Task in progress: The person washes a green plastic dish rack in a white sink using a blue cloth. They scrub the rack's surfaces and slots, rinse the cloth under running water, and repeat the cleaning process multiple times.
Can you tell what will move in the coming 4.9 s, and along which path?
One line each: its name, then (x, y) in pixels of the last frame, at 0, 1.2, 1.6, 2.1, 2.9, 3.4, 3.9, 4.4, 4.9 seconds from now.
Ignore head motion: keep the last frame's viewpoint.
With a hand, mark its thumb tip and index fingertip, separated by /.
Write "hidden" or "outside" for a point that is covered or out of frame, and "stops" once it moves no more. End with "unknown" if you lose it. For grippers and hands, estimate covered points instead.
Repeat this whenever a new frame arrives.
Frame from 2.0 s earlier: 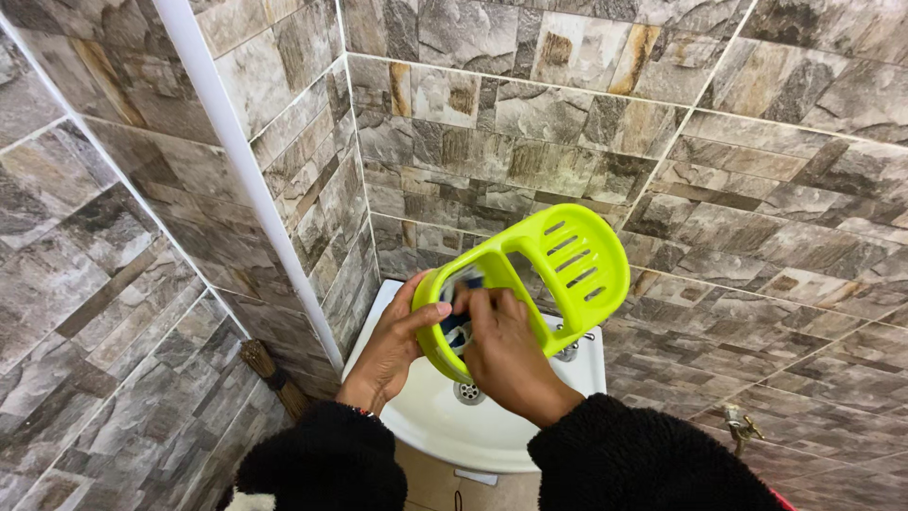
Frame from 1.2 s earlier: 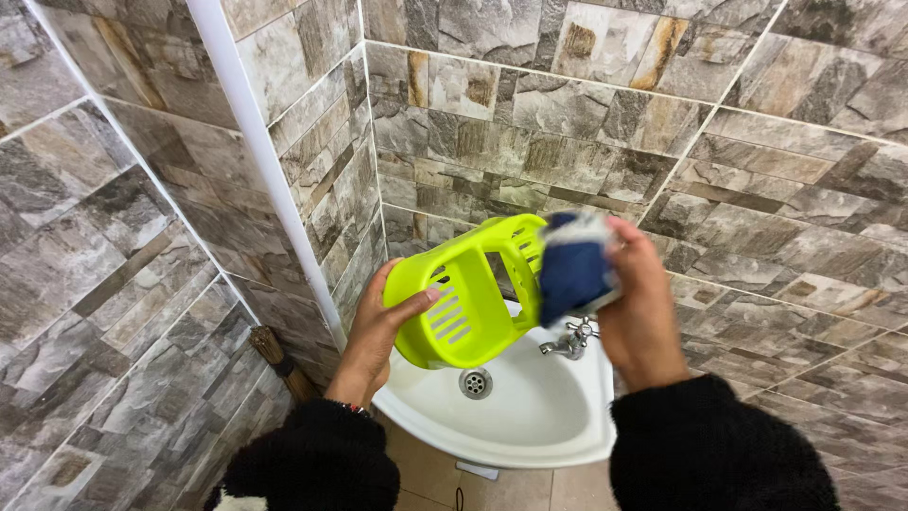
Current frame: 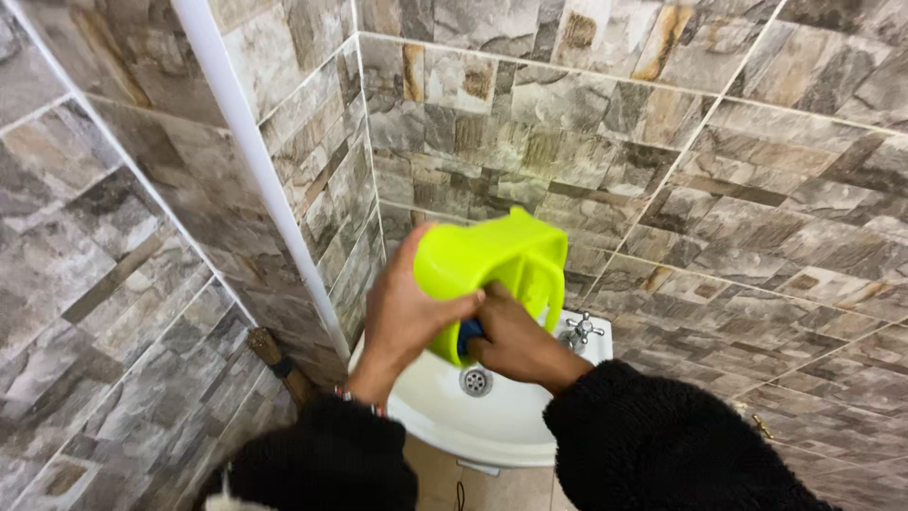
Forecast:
green plastic dish rack: (494, 277) (466, 278) (485, 314) (498, 308) (496, 303) (474, 301) (477, 287) (477, 253) (506, 256)
blue cloth with white trim: (471, 335) (453, 349) (546, 266) (529, 235) (598, 257) (486, 294) (539, 242) (466, 308) (470, 293)
left hand: (477, 290)/(436, 222) (470, 287)/(458, 285) (458, 347)/(446, 291) (479, 317)/(473, 264) (428, 303)/(431, 251) (433, 281)/(462, 303) (440, 320)/(442, 299) (442, 306)/(434, 257) (457, 316)/(444, 258)
right hand: (472, 343)/(457, 311) (463, 371)/(447, 313) (541, 289)/(544, 256) (514, 254)/(520, 250) (581, 231)/(577, 238) (470, 301)/(489, 284) (537, 260)/(534, 221) (487, 342)/(460, 302) (475, 321)/(462, 268)

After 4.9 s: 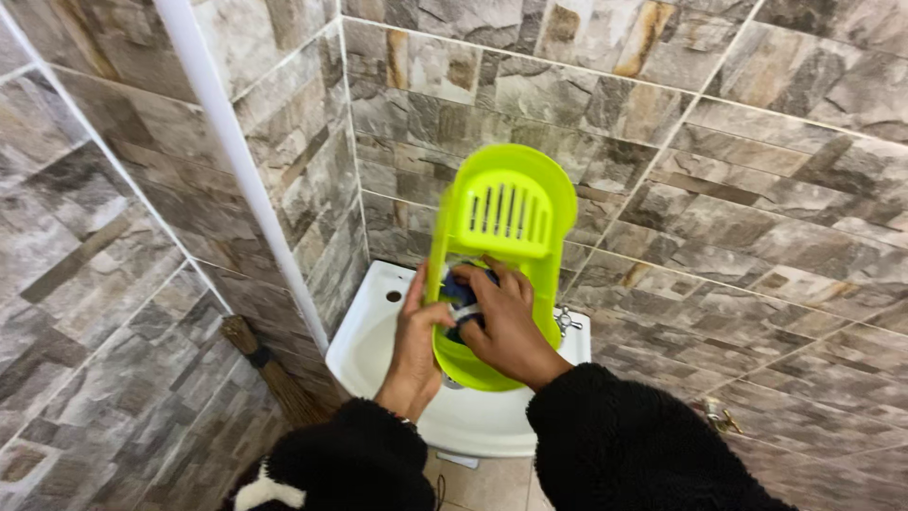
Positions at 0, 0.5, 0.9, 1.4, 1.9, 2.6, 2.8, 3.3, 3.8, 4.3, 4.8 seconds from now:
green plastic dish rack: (499, 260) (466, 247) (467, 253) (468, 253) (478, 251) (486, 297) (499, 304) (487, 315) (460, 307) (442, 289) (477, 303)
blue cloth with white trim: (463, 295) (435, 321) (482, 306) (468, 318) (436, 308) (571, 221) (527, 236) (515, 238) (500, 228) stops
left hand: (449, 318)/(437, 259) (428, 273)/(418, 248) (435, 277)/(408, 242) (430, 287)/(403, 242) (407, 272)/(440, 268) (445, 316)/(440, 276) (460, 321)/(470, 270) (457, 322)/(465, 281) (423, 305)/(431, 258) (408, 295)/(414, 250) (435, 309)/(449, 266)
right hand: (466, 324)/(455, 270) (455, 356)/(424, 331) (492, 323)/(472, 315) (481, 343)/(482, 313) (435, 330)/(443, 328) (546, 233)/(551, 215) (508, 262)/(530, 218) (516, 268)/(518, 217) (501, 246)/(484, 225) (512, 266)/(501, 219) (502, 271)/(483, 232)

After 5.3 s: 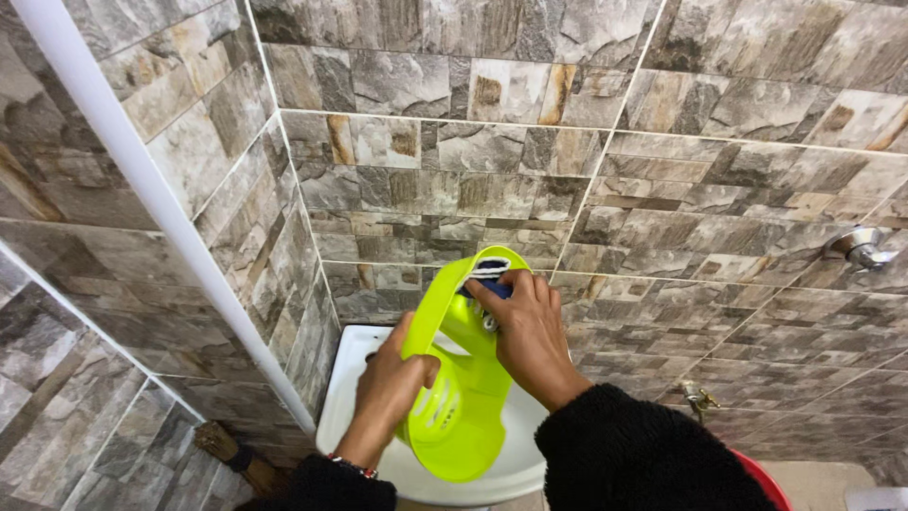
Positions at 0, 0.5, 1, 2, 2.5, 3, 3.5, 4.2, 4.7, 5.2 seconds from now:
green plastic dish rack: (463, 362) (460, 328) (447, 299) (459, 306) (458, 289) (442, 314) (462, 354) (477, 390) (480, 400) (469, 392)
blue cloth with white trim: (488, 284) (512, 309) (465, 315) (452, 347) (444, 330) (470, 388) (468, 386) (499, 291) (474, 321) (486, 307)
left hand: (430, 373)/(431, 327) (428, 352)/(407, 294) (420, 359)/(393, 295) (413, 329)/(406, 303) (414, 326)/(408, 295) (409, 325)/(383, 300) (429, 343)/(423, 324) (440, 402)/(450, 353) (443, 399)/(438, 344) (436, 391)/(431, 336)
right hand: (508, 321)/(475, 284) (518, 341)/(497, 315) (488, 348)/(476, 300) (449, 414)/(424, 389) (451, 386)/(444, 319) (501, 399)/(470, 403) (491, 399)/(477, 365) (512, 304)/(483, 282) (499, 328)/(480, 313) (498, 304)/(489, 291)

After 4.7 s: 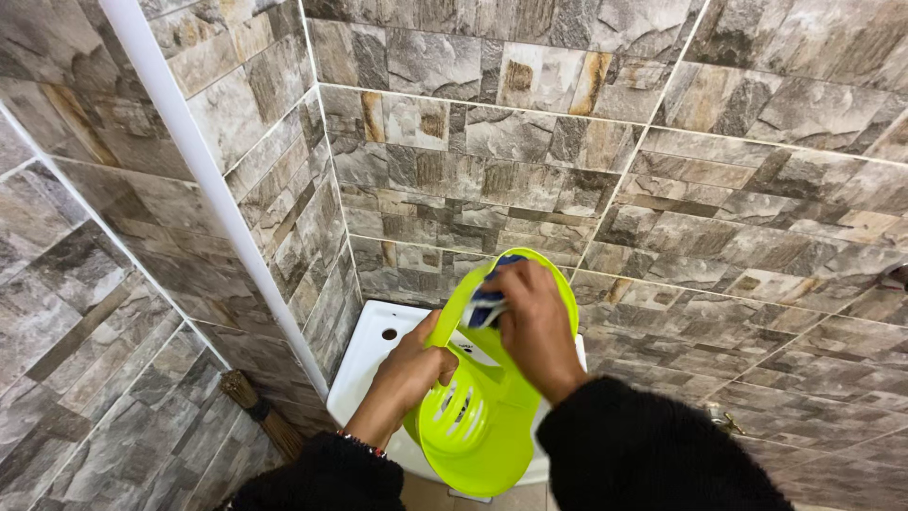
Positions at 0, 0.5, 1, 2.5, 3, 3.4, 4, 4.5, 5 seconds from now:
green plastic dish rack: (485, 375) (476, 366) (459, 303) (488, 311) (471, 363) (467, 349) (493, 298) (482, 295) (479, 305)
blue cloth with white trim: (490, 297) (503, 285) (488, 304) (555, 323) (546, 304) (513, 293) (535, 346) (552, 330) (562, 320)
left hand: (449, 367)/(452, 316) (444, 359)/(446, 307) (419, 334)/(404, 281) (469, 301)/(439, 257) (470, 293)/(459, 303) (496, 308)/(485, 296) (529, 334)/(477, 271) (443, 297)/(442, 275) (433, 323)/(403, 271)
right hand: (514, 308)/(496, 289) (517, 284)/(508, 269) (492, 347)/(481, 320) (555, 282)/(537, 275) (561, 286)/(544, 274) (510, 315)/(518, 286) (537, 305)/(529, 295) (541, 302)/(535, 295) (534, 325)/(551, 294)

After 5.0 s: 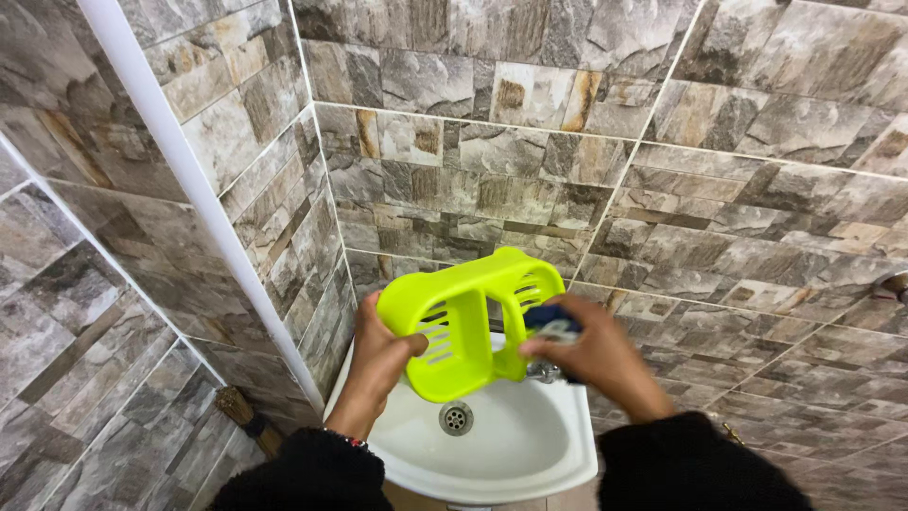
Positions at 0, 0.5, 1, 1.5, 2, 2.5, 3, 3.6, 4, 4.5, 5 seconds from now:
green plastic dish rack: (468, 321) (512, 339) (513, 342) (478, 329) (466, 299) (478, 335) (451, 329) (456, 345) (462, 327) (469, 295) (434, 298)
blue cloth with white trim: (550, 335) (461, 309) (478, 296) (582, 276) (556, 295) (523, 261) (513, 299) (522, 297) (526, 307) (531, 289) (505, 307)
left hand: (422, 340)/(392, 288) (487, 359)/(456, 302) (478, 345)/(452, 286) (401, 324)/(386, 277) (406, 338)/(402, 309) (403, 352)/(400, 301) (379, 340)/(383, 281) (412, 337)/(403, 288) (425, 327)/(407, 278) (429, 327)/(407, 291) (400, 323)/(406, 313)
right hand: (522, 340)/(539, 309) (433, 345)/(449, 327) (461, 331)/(464, 307) (597, 266)/(575, 256) (534, 301)/(559, 271) (521, 308)/(511, 263) (512, 355)/(509, 275) (505, 320)/(515, 297) (501, 316)/(512, 311) (526, 305)/(528, 277) (522, 306)/(497, 286)

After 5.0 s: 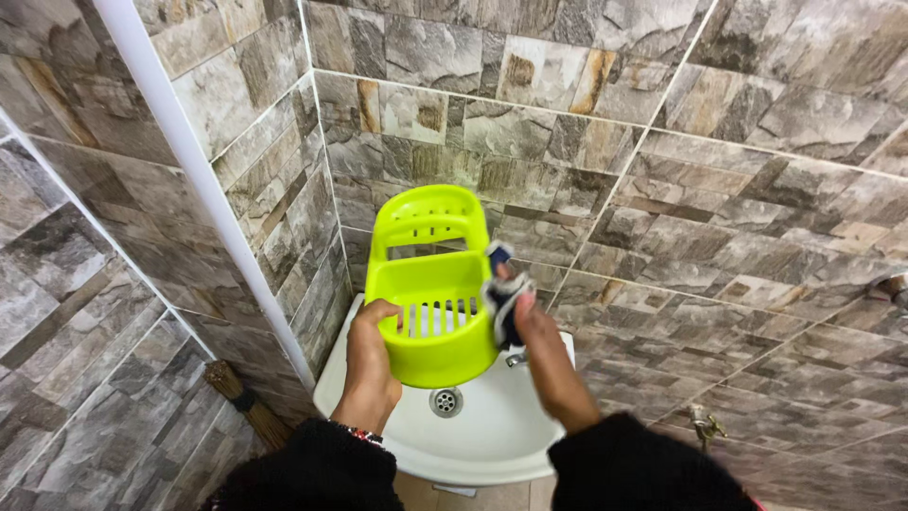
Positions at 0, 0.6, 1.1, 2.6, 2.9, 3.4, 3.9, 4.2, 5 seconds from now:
green plastic dish rack: (433, 287) (434, 269) (461, 302) (421, 290) (428, 305) (421, 308) (399, 301) (395, 346) (376, 358)
blue cloth with white trim: (505, 299) (525, 305) (434, 372) (501, 309) (527, 299) (494, 290) (463, 359) (510, 351) (507, 339)
left hand: (397, 311)/(403, 301) (404, 296)/(372, 268) (431, 314)/(403, 285) (391, 285)/(368, 272) (398, 297)/(384, 278) (412, 312)/(373, 283) (384, 327)/(340, 288) (365, 349)/(353, 333) (348, 371)/(331, 341)
right hand: (523, 299)/(497, 278) (511, 308)/(521, 297) (422, 442)/(435, 323) (538, 284)/(514, 286) (563, 278)/(559, 276) (514, 313)/(505, 289) (484, 383)/(472, 354) (518, 343)/(522, 332) (519, 321)/(519, 312)

